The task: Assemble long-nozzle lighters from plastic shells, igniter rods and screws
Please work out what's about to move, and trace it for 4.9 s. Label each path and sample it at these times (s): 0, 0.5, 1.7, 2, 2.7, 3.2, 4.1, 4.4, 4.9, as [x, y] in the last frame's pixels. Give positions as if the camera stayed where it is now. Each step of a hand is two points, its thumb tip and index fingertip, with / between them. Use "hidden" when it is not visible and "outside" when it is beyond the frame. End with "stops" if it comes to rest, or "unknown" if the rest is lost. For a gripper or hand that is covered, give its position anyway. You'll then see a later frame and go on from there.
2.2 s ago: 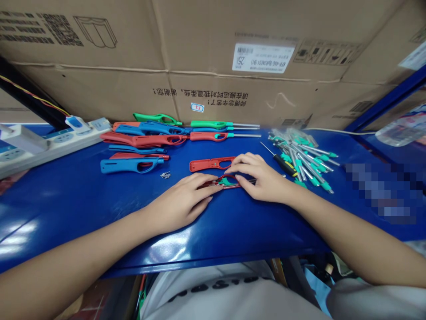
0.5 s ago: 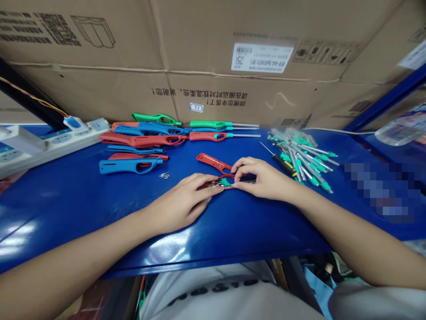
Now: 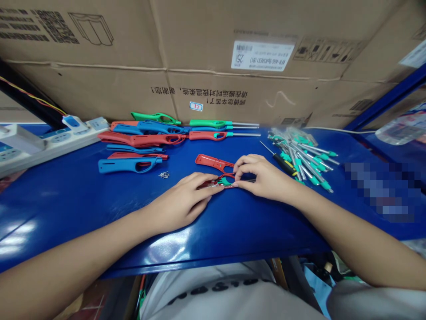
red lighter shell cover half: [215, 164] [215, 164] [215, 164] [215, 164] [215, 164] [216, 164] [216, 175] [217, 179] [216, 184]
left hand: [209, 198]/[229, 189] [210, 198]/[228, 189] [205, 193]/[228, 189] [206, 194]/[228, 189] [206, 193]/[228, 190] [210, 193]/[224, 187] [206, 184]/[213, 171] [207, 188]/[213, 175] [207, 193]/[212, 184]
right hand: [234, 183]/[237, 185] [237, 183]/[237, 187] [232, 186]/[233, 188] [233, 187]/[234, 189] [233, 186]/[232, 189] [241, 174]/[235, 173] [234, 169]/[229, 162] [228, 186]/[224, 173] [228, 193]/[225, 180]

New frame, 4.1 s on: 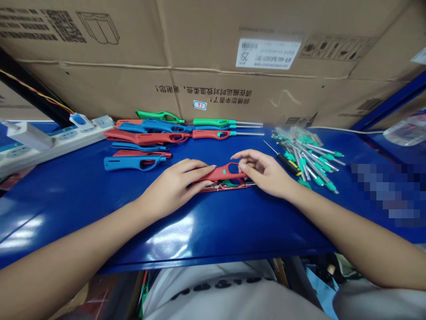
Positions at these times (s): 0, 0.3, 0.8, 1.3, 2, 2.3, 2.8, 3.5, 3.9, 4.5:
red lighter body with metal nozzle: [225, 187] [222, 187] [221, 186] [221, 185] [220, 180] [220, 178] [221, 185] [217, 185] [216, 184] [215, 171]
red lighter shell cover half: [220, 173] [220, 177] [220, 183] [219, 182] hidden hidden hidden hidden hidden hidden
left hand: [209, 182]/[217, 169] [210, 186]/[216, 174] [211, 191]/[215, 182] [205, 190]/[213, 181] [209, 185]/[213, 177] [213, 188]/[215, 176] [214, 185]/[214, 188] [216, 193]/[220, 181] [217, 193]/[222, 174] [209, 181]/[213, 164]
right hand: [237, 168]/[232, 161] [231, 185]/[227, 172] [231, 192]/[228, 179] [234, 191]/[225, 177] [231, 182]/[231, 180] [231, 182]/[231, 176] [230, 183]/[232, 181] [235, 186]/[232, 182] [232, 186]/[229, 182] [252, 155]/[250, 141]

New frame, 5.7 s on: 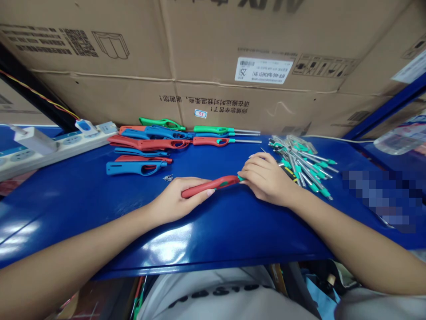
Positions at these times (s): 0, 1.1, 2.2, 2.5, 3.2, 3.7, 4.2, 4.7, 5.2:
red lighter body with metal nozzle: [214, 185] [215, 185] [219, 183] [215, 189] [218, 192] [214, 196] [214, 199] [222, 195] [222, 195]
black and yellow screwdriver: [285, 169] [285, 169] [285, 169] [285, 169] [278, 164] [213, 174] [201, 174] [217, 159] [219, 167]
small silver screw: hidden hidden hidden hidden hidden hidden [168, 176] [184, 149] [182, 165]
left hand: [213, 193]/[219, 186] [210, 192]/[219, 183] [202, 194]/[206, 181] [200, 197]/[205, 184] [199, 202]/[206, 189] [202, 205]/[212, 191] [203, 208]/[213, 196] [195, 180]/[203, 174] [183, 163]/[189, 161]
right hand: [244, 178]/[239, 179] [236, 174]/[234, 174] [239, 183]/[240, 182] [240, 188]/[236, 185] [270, 164]/[279, 164] [213, 177]/[211, 172] [201, 177]/[199, 174] [219, 161]/[219, 159] [220, 169]/[217, 168]

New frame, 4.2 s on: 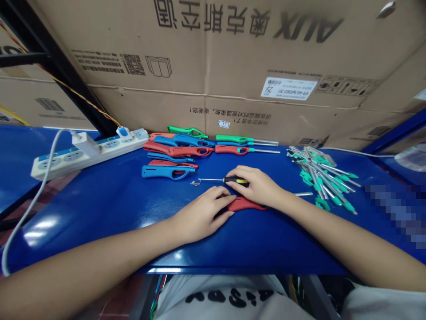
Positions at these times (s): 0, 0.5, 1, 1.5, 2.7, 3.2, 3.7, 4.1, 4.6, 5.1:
red lighter body with metal nozzle: [242, 204] [251, 202] stops
black and yellow screwdriver: [232, 180] [250, 168] [252, 175] [259, 167] [262, 167] [262, 167] [269, 166] [265, 161] [271, 162] [267, 165]
small silver screw: [198, 180] [216, 157] [215, 171] [220, 174] [222, 177] [223, 178] [226, 181] [227, 194] [231, 199] [232, 196]
left hand: [233, 213]/[241, 202] [228, 186]/[232, 181] [221, 170]/[222, 168] [223, 173]/[222, 174] [225, 178]/[227, 180] [226, 178]/[227, 182] [229, 182]/[231, 184] [235, 198]/[236, 201] [235, 204]/[234, 191] [233, 199]/[235, 203]
right hand: [229, 183]/[226, 180] [251, 170]/[247, 168] [250, 176]/[245, 176] [258, 166]/[257, 164] [264, 158]/[266, 164] [263, 159]/[266, 164] [271, 155]/[272, 155] [272, 138]/[266, 144] [272, 155]/[275, 135] [267, 162]/[272, 135]

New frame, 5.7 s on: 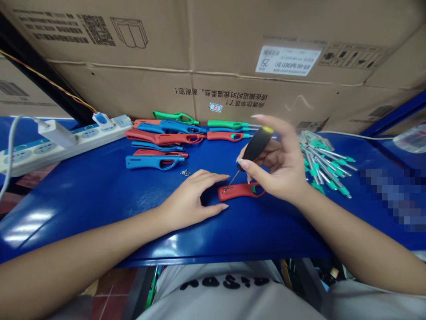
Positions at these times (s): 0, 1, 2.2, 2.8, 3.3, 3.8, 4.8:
black and yellow screwdriver: [252, 151] [244, 160] [233, 161] stops
left hand: [227, 207]/[231, 179] [224, 203]/[231, 189] [225, 203]/[235, 191] stops
right hand: [242, 166]/[254, 119] [234, 178]/[241, 137] [232, 160]/[220, 139] [237, 163]/[219, 141] [243, 159]/[218, 138] [234, 162]/[217, 142] [236, 161]/[221, 136]

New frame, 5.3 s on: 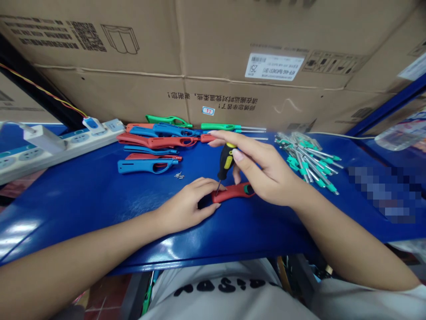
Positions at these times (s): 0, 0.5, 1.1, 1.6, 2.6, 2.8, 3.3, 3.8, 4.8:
red lighter body with metal nozzle: [232, 191] [232, 192] [232, 192] [229, 193] [231, 192] [230, 193] [225, 195] [221, 196] [225, 192]
black and yellow screwdriver: [225, 164] [224, 164] [230, 169] [228, 170] [226, 169] [230, 167] [224, 175] [222, 175] [215, 188]
right hand: [232, 156]/[209, 142] [231, 158]/[210, 143] [224, 165]/[215, 146] [227, 170]/[213, 153] [234, 163]/[209, 145] [220, 174]/[214, 149] [226, 171]/[206, 166] [215, 177]/[204, 165] [204, 193]/[197, 175]

